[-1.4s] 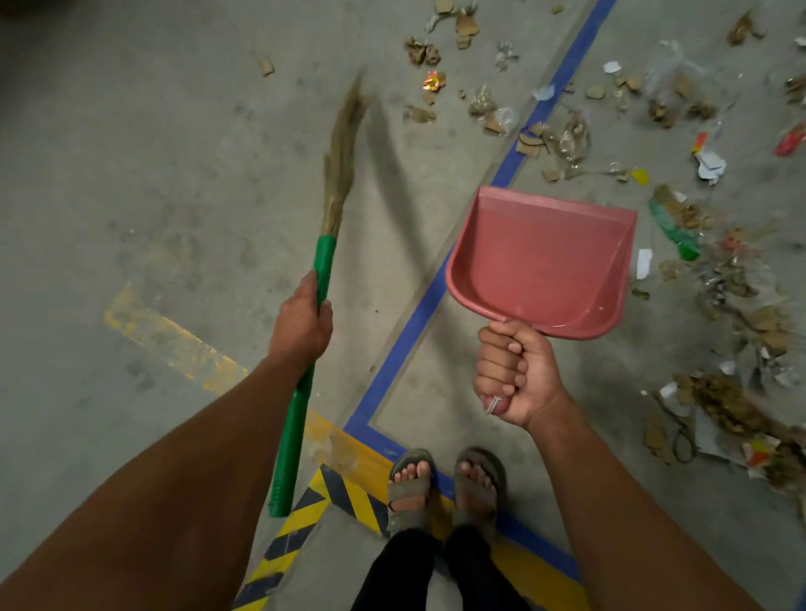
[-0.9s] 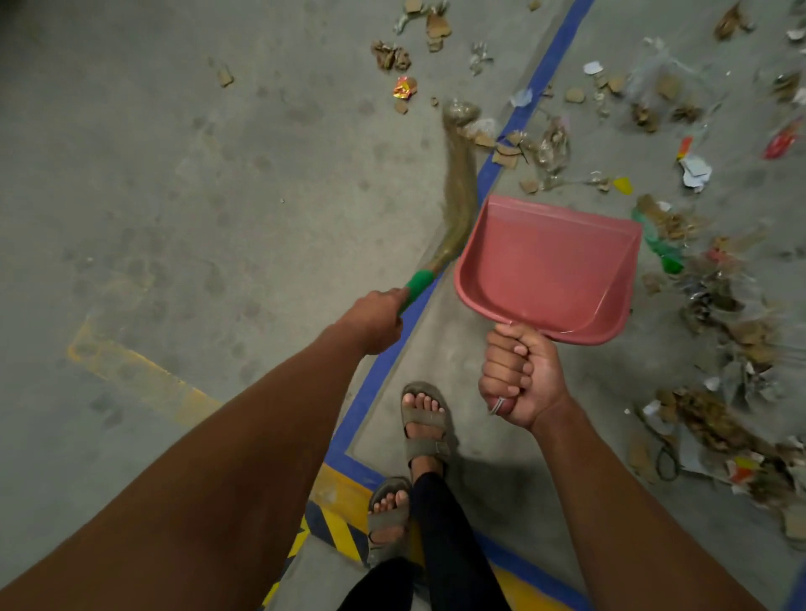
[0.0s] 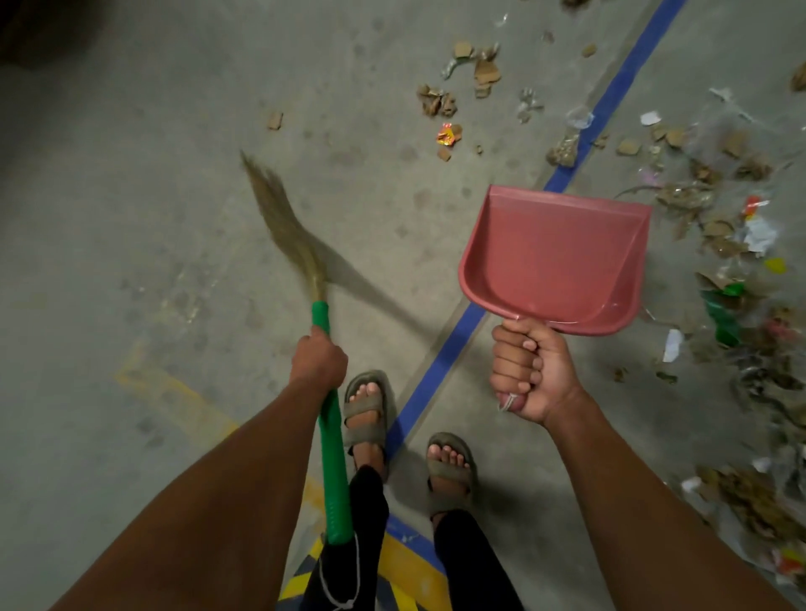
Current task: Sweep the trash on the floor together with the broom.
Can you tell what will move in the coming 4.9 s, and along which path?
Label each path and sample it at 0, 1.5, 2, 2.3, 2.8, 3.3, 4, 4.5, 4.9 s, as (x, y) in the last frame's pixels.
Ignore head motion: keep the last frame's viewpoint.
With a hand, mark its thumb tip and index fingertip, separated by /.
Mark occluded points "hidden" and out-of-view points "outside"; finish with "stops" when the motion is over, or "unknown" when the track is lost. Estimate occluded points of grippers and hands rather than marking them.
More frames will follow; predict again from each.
grass broom with green handle: (321, 321) (409, 207) (325, 129) (407, 160) (487, 159) (514, 205) (513, 192) (565, 228) (540, 262)
red plastic dustpan: (557, 262) (482, 186) (505, 138) (536, 144) (660, 168) (677, 229) (755, 284) (754, 353) (794, 406)
cardboard, paper and plastic scraps: (737, 277) (652, 202) (689, 167) (689, 167) (795, 194) (780, 277) outside stops
left hand: (329, 348)/(312, 334) (375, 235)/(402, 204) (326, 165)/(319, 135) (380, 191)/(393, 168) (442, 194)/(466, 158) (483, 230)/(498, 208) (488, 224)/(498, 193) (515, 258)/(543, 226) (525, 290)/(523, 267)
right hand: (500, 327)/(529, 345) (428, 248)/(447, 264) (440, 200)/(466, 224) (471, 202)/(493, 219) (574, 218)/(594, 239) (588, 265)/(606, 287) (646, 305)/(660, 336) (638, 373)/(655, 407) (687, 424)/(696, 458)

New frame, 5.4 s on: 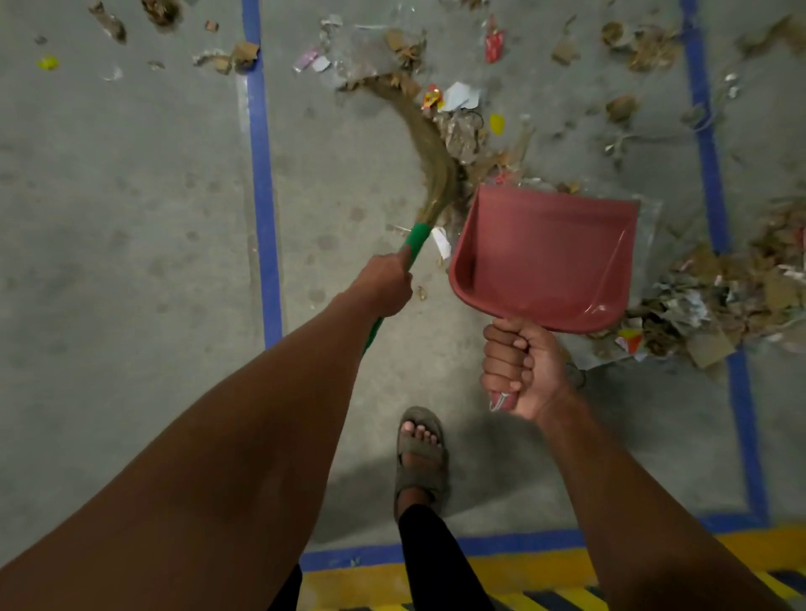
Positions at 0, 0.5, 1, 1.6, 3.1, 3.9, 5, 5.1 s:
grass broom with green handle: (417, 239) (399, 237) (432, 276) (298, 326) (519, 382) (647, 298) (552, 230) (550, 219)
red plastic dustpan: (545, 261) (595, 271) (563, 294) (536, 338) (801, 354) outside outside outside
cardboard, paper and plastic scraps: (516, 170) (557, 174) (563, 176) (569, 176) (569, 176) (625, 227) (656, 171) (664, 136)
left hand: (406, 272)/(406, 250) (392, 293)/(380, 254) (411, 312)/(413, 283) (307, 372)/(291, 342) (544, 428)/(511, 400) (628, 344)/(629, 294) (534, 259)/(537, 232) (536, 249)/(537, 220)
right hand: (489, 327)/(518, 344) (527, 336)/(556, 359) (496, 357)/(523, 377) (463, 404)/(492, 430) (715, 415)/(767, 444) outside (750, 455)/(773, 497) (759, 452)/(779, 492)

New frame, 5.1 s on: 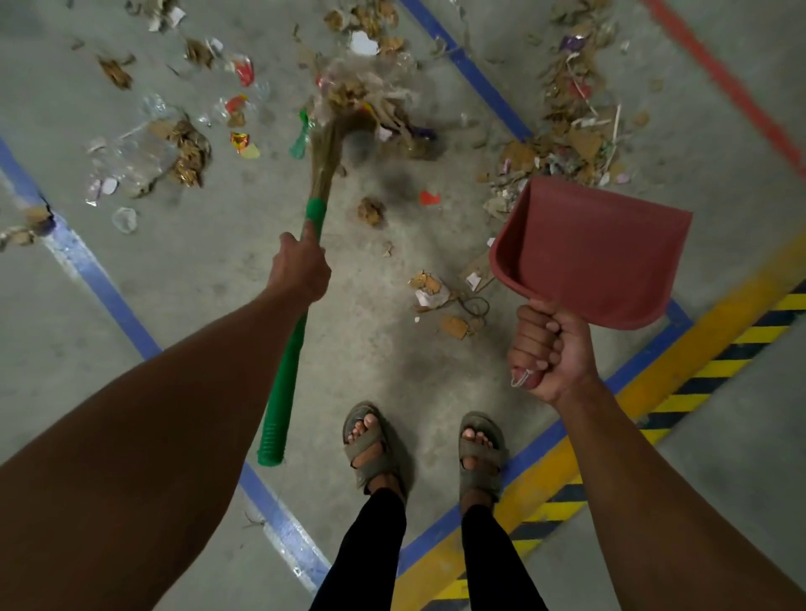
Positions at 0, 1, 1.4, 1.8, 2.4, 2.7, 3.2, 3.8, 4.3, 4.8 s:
grass broom with green handle: (314, 218) (487, 364) (422, 331) (417, 338) (399, 389) (373, 330) (346, 369) (247, 250) (272, 312) (198, 225)
red plastic dustpan: (592, 254) (734, 327) (697, 338) (697, 319) (660, 315) (644, 303) (584, 277) (476, 225) (447, 215) (405, 213)
cardboard, paper and plastic scraps: (365, 101) (460, 169) (449, 175) (421, 151) (417, 176) (404, 156) (386, 158) (321, 104) (295, 100) (277, 102)
left hand: (318, 247)/(308, 223) (472, 400)/(474, 359) (423, 363)/(414, 336) (417, 372)/(404, 340) (396, 409)/(390, 379) (376, 359)/(363, 331) (331, 388)/(335, 371) (249, 278)/(237, 254) (264, 324)/(262, 315) (202, 243)/(192, 224)
right hand: (524, 306)/(551, 326) (648, 380)/(684, 404) (628, 392)/(660, 412) (625, 379)/(661, 400) (597, 379)/(630, 395) (583, 370)/(615, 385) (534, 345)/(566, 360) (437, 297)/(465, 306) (412, 291)/(443, 299) (376, 284)/(405, 292)

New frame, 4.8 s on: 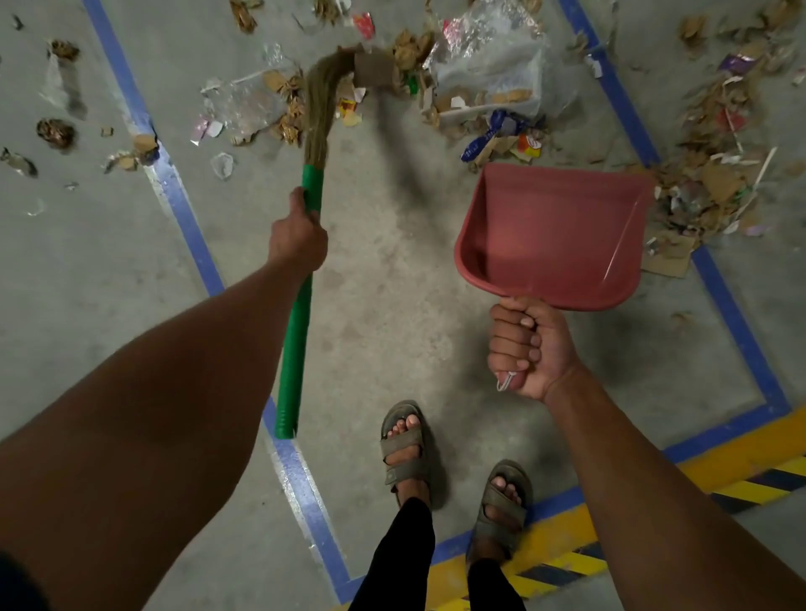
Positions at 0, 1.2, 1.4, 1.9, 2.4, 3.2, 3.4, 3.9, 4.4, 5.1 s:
grass broom with green handle: (311, 195) (502, 224) (560, 258) (739, 381) (642, 328) (684, 356) (602, 301) (569, 227) (722, 254) outside
red plastic dustpan: (554, 238) (786, 323) outside outside outside outside outside outside outside outside
cardboard, paper and plastic scraps: (453, 88) (574, 89) (607, 94) (654, 125) (654, 148) (682, 145) (616, 119) (595, 75) (462, 63) (462, 63)
left hand: (312, 215)/(305, 192) (501, 243)/(489, 220) (567, 285)/(542, 264) (696, 426)/(713, 381) (633, 363)/(627, 331) (655, 395)/(672, 355) (598, 341)/(592, 303) (568, 269)/(555, 243) (726, 297)/(703, 263) outside
right hand: (498, 307)/(527, 323) (689, 377)/(724, 402) (771, 399)/(797, 424) outside outside outside outside outside outside outside

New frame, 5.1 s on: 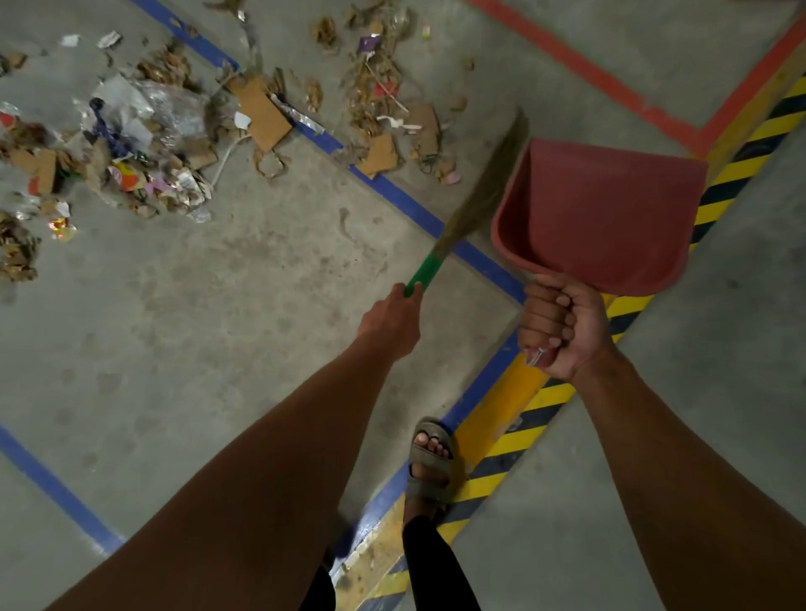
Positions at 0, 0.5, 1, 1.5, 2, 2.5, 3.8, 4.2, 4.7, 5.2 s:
grass broom with green handle: (426, 272) (271, 210) (303, 235) (188, 205) (71, 143) (181, 110) (195, 117) (305, 172) (140, 139) (184, 218)
red plastic dustpan: (600, 219) (553, 199) (504, 161) (390, 145) (264, 83) (295, 43) (425, 41) (385, 60) (323, 78) (254, 77)
cardboard, paper and plastic scraps: (151, 139) (154, 127) (119, 116) (110, 117) (94, 118) (140, 120) stops
left hand: (408, 311)/(415, 277) (284, 248)/(268, 220) (304, 283)/(297, 245) (190, 239)/(184, 223) (92, 193)/(75, 156) (186, 175)/(176, 123) (207, 176)/(195, 130) (283, 215)/(299, 177) (155, 192)/(142, 154) (156, 248)/(176, 221)
right hand: (529, 282)/(559, 300) (496, 267)/(526, 283) (456, 244)/(487, 254) (353, 223)/(386, 237) (241, 167)/(274, 177) (271, 138)/(294, 144) (385, 125)/(419, 139) (351, 147)/(383, 158) (295, 165)/(329, 175) (232, 168)/(271, 178)

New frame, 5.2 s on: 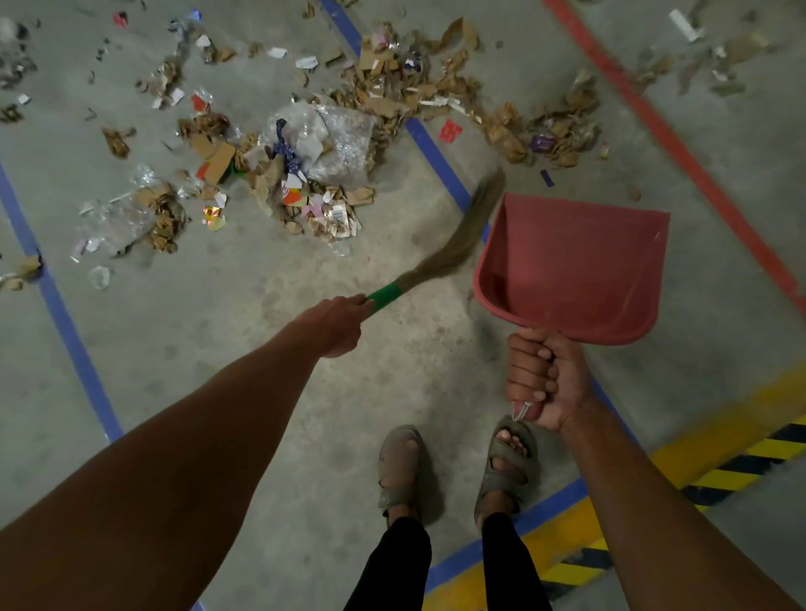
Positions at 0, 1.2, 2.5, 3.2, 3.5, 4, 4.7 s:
grass broom with green handle: (383, 297) (298, 336) (472, 239) (508, 222) (493, 182) (603, 157) (500, 118)
red plastic dustpan: (572, 270) (464, 261) (639, 245) (764, 274) (797, 234) outside (777, 138)
cardboard, paper and plastic scraps: (315, 149) (315, 149) (315, 149) (434, 128) (442, 100) (451, 76) (460, 37)
left hand: (353, 320)/(372, 295) (272, 365)/(288, 339) (448, 289)/(459, 245) (511, 249)/(499, 239) (501, 219)/(486, 205) (603, 202)/(591, 165) (510, 157)/(494, 141)
right hand: (514, 335)/(543, 352) (424, 337)/(453, 351) (571, 317)/(601, 336) (696, 327)/(715, 349) (725, 294)/(745, 315) (751, 252)/(774, 276) (697, 197)/(731, 210)

